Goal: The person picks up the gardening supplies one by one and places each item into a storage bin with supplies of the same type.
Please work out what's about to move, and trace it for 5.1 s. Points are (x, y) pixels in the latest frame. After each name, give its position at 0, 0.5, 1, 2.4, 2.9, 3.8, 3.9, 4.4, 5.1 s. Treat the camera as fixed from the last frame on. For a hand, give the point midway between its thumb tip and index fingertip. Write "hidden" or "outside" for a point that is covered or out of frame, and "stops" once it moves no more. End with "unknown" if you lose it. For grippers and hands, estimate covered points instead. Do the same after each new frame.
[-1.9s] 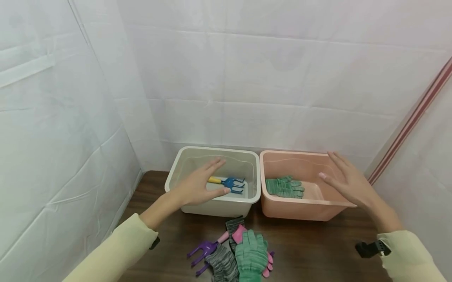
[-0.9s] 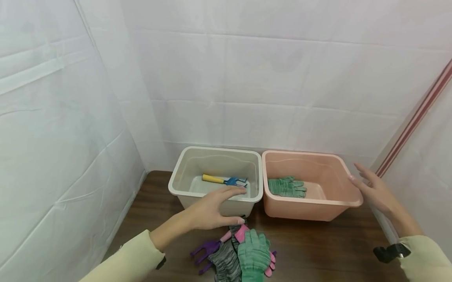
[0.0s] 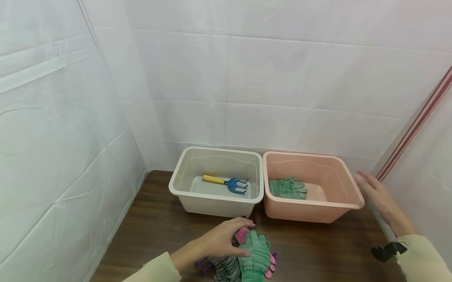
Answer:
green knit glove: (255, 257) (255, 257) (255, 257) (256, 256) (257, 256) (256, 258) (256, 258) (259, 252) (260, 242)
left hand: (248, 234) (248, 238) (248, 242) (251, 245) (252, 248) (250, 246) (249, 245) (250, 238) (250, 229)

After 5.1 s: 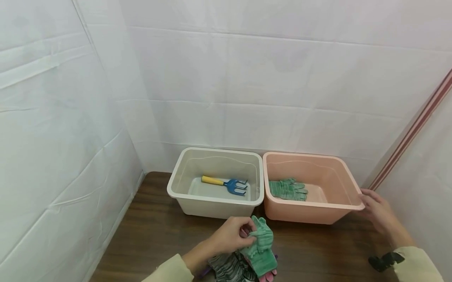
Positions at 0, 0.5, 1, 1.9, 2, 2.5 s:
green knit glove: (261, 246) (262, 239) (266, 229) (278, 208) (279, 206) (281, 193)
left hand: (250, 231) (251, 224) (255, 215) (263, 196) (263, 194) (263, 182)

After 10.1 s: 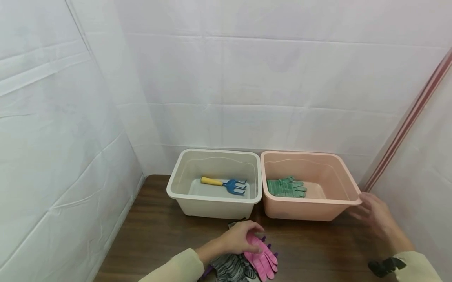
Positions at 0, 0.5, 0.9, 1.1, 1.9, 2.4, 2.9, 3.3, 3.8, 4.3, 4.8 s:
pink glove: (260, 256) (260, 255) (261, 255) (261, 255) (261, 253) (261, 253) (262, 250) (266, 244) (270, 244) (268, 238) (271, 233)
left hand: (256, 235) (254, 241) (254, 242) (253, 242) (251, 241) (250, 240) (252, 238) (254, 233) (258, 233) (256, 225) (259, 220)

